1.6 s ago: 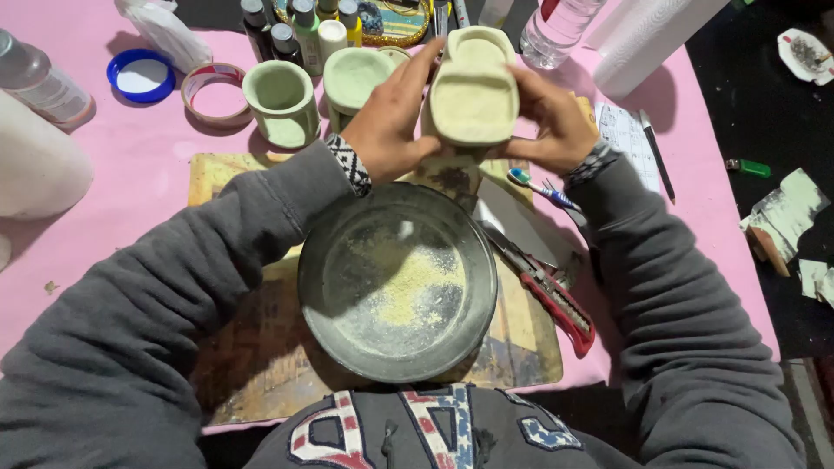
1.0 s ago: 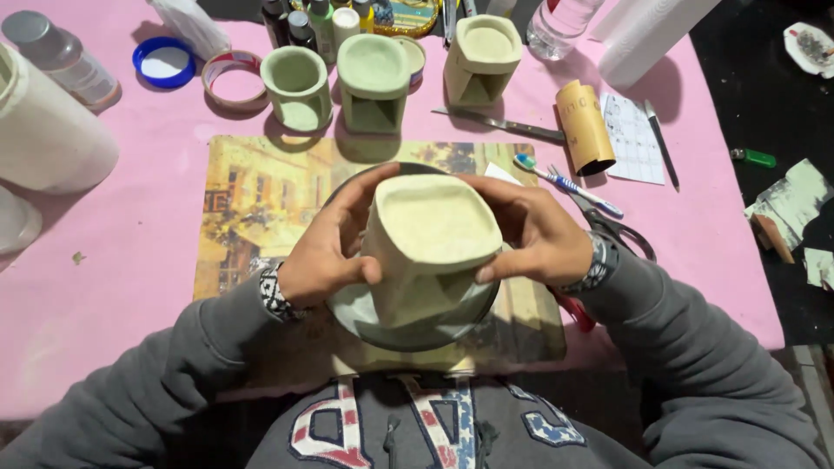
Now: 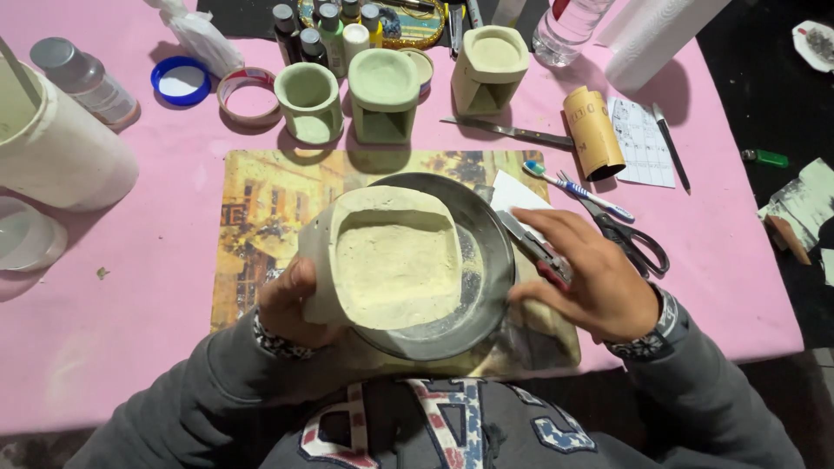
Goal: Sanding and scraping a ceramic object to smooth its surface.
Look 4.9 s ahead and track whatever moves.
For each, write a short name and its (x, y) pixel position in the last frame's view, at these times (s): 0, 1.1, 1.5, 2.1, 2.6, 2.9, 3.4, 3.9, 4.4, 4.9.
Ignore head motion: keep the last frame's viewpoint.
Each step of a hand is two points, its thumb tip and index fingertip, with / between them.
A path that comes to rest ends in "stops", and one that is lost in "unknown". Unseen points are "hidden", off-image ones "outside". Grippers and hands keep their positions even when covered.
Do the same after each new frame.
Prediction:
cream square ceramic oil burner: (384, 261) (371, 271) (372, 273) (379, 270) (380, 268) (381, 267) (377, 265) stops
red utility knife: (540, 254) (557, 262) (510, 275) (502, 278) (504, 289) (503, 293) (499, 297) (495, 279) (495, 283) (496, 298)
left hand: (299, 263)/(372, 216) (338, 278)/(367, 212) (361, 295)/(363, 212) (384, 323)/(360, 224) (387, 321)/(362, 231) (387, 318)/(362, 231) (383, 315)/(358, 230) (385, 319)/(363, 231) (384, 318)/(362, 230) (384, 312)/(360, 226)
right hand: (513, 307)/(514, 214) (562, 293)/(547, 245) (511, 290)/(516, 275) (489, 282)/(514, 294) (485, 291)/(504, 305) (481, 295)/(498, 310) (478, 299)/(493, 311) (472, 279)/(493, 297) (473, 281)/(495, 301) (475, 300)/(495, 318)

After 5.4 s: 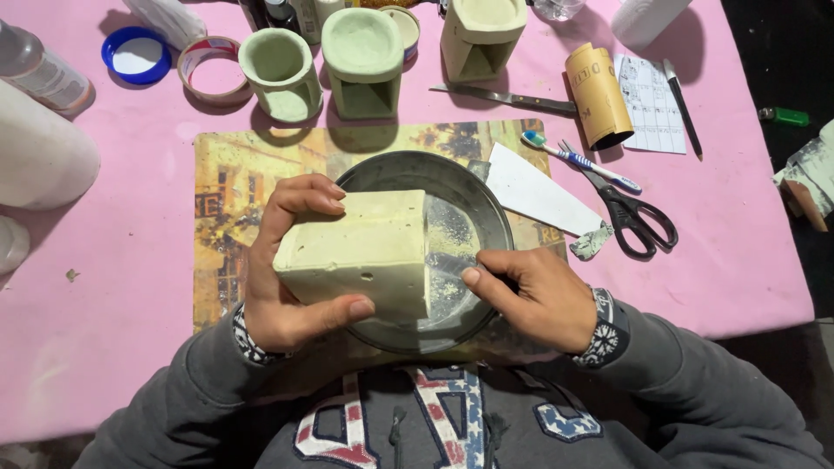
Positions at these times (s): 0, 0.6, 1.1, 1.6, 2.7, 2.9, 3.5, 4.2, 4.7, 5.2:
cream square ceramic oil burner: (354, 251) (356, 250) (355, 250) (352, 248) (352, 244) (353, 242) (356, 237) (358, 267) stops
red utility knife: (493, 272) (489, 263) (485, 260) (484, 267) (490, 268) (487, 281) (511, 268) (510, 310) (504, 321) (506, 321)
left hand: (363, 305)/(333, 212) (369, 304)/(340, 208) (367, 303)/(337, 208) (364, 302)/(334, 207) (366, 298)/(335, 210) (366, 297)/(332, 209) (291, 231)/(338, 206) (332, 305)/(319, 220) (341, 303)/(324, 227) (338, 293)/(319, 226)
right hand: (469, 274)/(493, 292) (461, 269)/(483, 287) (459, 262)/(479, 285) (457, 264)/(481, 284) (461, 272)/(480, 291) (460, 283)/(482, 303) (502, 245)/(505, 273) (474, 251)/(479, 282) (461, 255)/(470, 287) (458, 261)/(469, 292)

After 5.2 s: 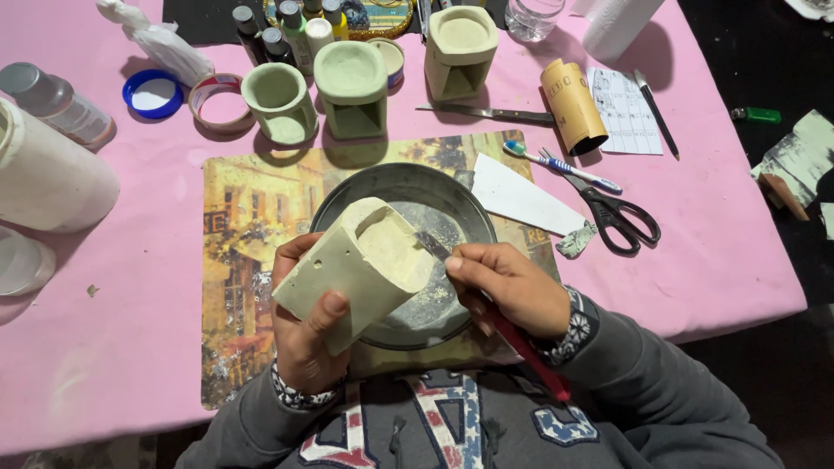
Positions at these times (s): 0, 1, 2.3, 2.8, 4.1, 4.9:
red utility knife: (499, 320) (499, 335) (494, 341) (491, 325) (495, 333) (502, 339)
left hand: (336, 297)/(319, 238) (343, 294)/(323, 237) (337, 293)/(320, 238) (337, 292)/(318, 239) (350, 293)/(322, 239) (354, 297)/(321, 243)

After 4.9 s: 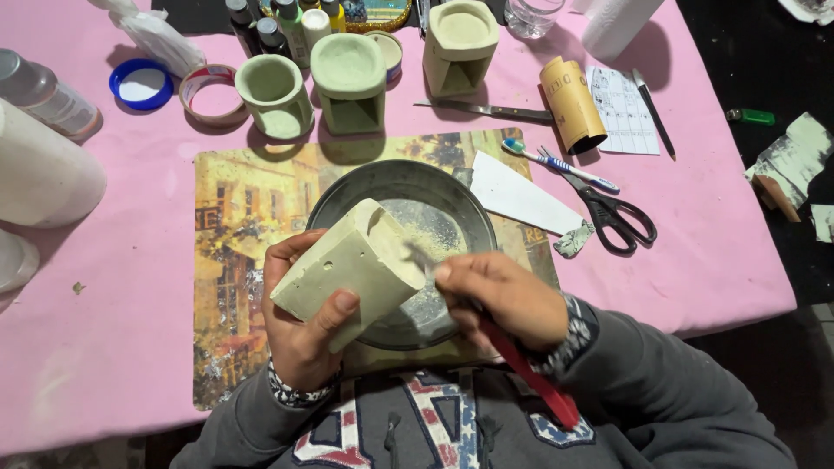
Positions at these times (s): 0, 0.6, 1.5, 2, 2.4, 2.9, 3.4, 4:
cream square ceramic oil burner: (349, 271) (349, 273) (349, 270) (348, 267) (356, 270) (366, 269) (365, 264) (360, 263)
red utility knife: (498, 337) (492, 335) (495, 340) (497, 345) (504, 334) (509, 310) (506, 312) (506, 329)
left hand: (350, 295)/(316, 241) (350, 294)/(316, 240) (350, 291)/(316, 238) (351, 292)/(313, 236) (309, 274)/(329, 236) (319, 312)/(359, 266) (294, 277)/(341, 244) (302, 272)/(350, 245)
right hand: (439, 271)/(456, 301) (435, 268)/(452, 295) (436, 276)/(454, 303) (436, 280)/(452, 311) (454, 271)/(469, 301) (463, 248)/(472, 278) (456, 252)/(465, 280) (454, 269)/(468, 299)

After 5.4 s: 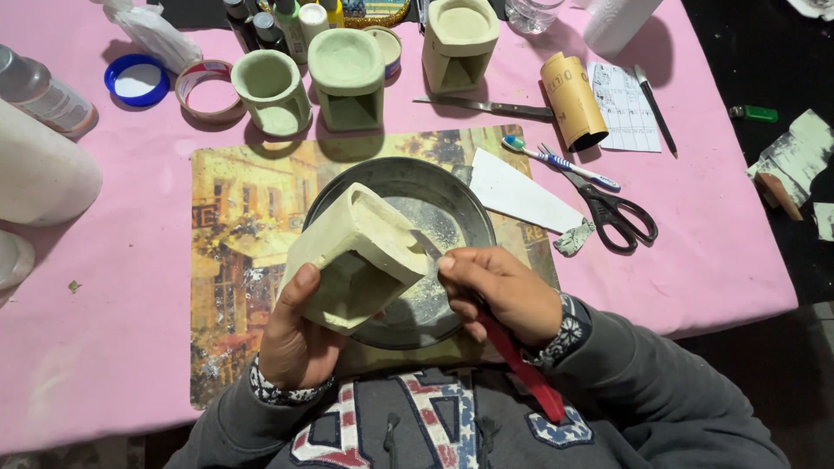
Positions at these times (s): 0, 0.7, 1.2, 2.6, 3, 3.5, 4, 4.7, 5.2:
cream square ceramic oil burner: (354, 258) (352, 256) (351, 255) (355, 279) (359, 275) (359, 272) (357, 270) (357, 273) (352, 265)
red utility knife: (494, 331) (492, 341) (494, 334) (504, 299) (490, 288) (500, 298) (504, 302) (504, 325) (498, 326)
left hand: (304, 268)/(348, 242) (306, 271)/(345, 241) (306, 270)/(345, 241) (267, 242)/(362, 243) (292, 236)/(388, 258) (301, 237)/(390, 281) (299, 238)/(386, 280) stops
right hand: (443, 268)/(457, 298) (443, 271)/(457, 301) (442, 270)/(458, 303) (455, 243)/(469, 273) (459, 230)/(442, 238) (444, 233)/(460, 269) (443, 242)/(465, 277) (451, 270)/(474, 306) (443, 269)/(470, 308)

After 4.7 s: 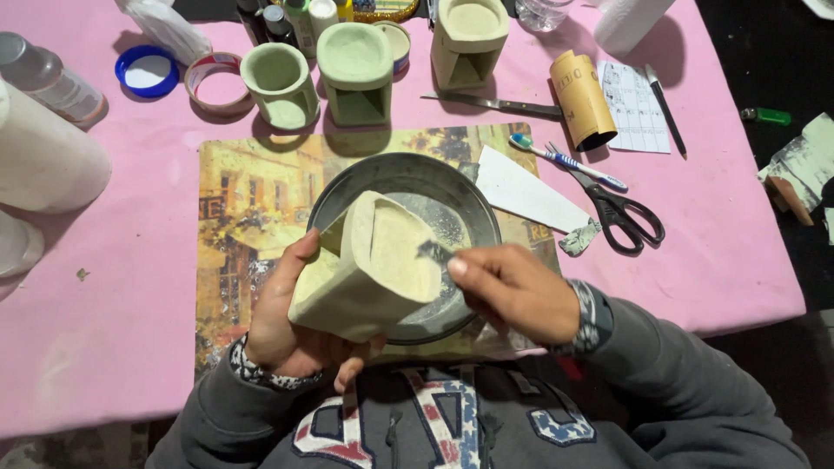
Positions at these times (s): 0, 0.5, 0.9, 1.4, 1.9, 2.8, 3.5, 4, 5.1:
cream square ceramic oil burner: (364, 267) (359, 260) (359, 260) (359, 261) (359, 259) (364, 299) (365, 269) (366, 266) (363, 274)
red utility knife: (511, 323) (505, 324) (505, 310) (505, 315) (509, 327) (501, 304) (521, 331) (517, 324) (475, 255)
left hand: (306, 235)/(394, 274) (303, 231)/(389, 270) (302, 231)/(391, 273) (299, 231)/(387, 267) (299, 229)/(383, 260) (313, 241)/(377, 248) (345, 312)/(373, 267) (293, 243)/(348, 230) (302, 240)/(392, 257)
right hand: (458, 267)/(481, 303) (451, 265)/(477, 305) (450, 254)/(470, 292) (451, 259)/(474, 296) (452, 270)/(480, 307) (467, 226)/(464, 264) (486, 236)/(430, 250) (483, 242)/(445, 273) (448, 215)/(465, 252)

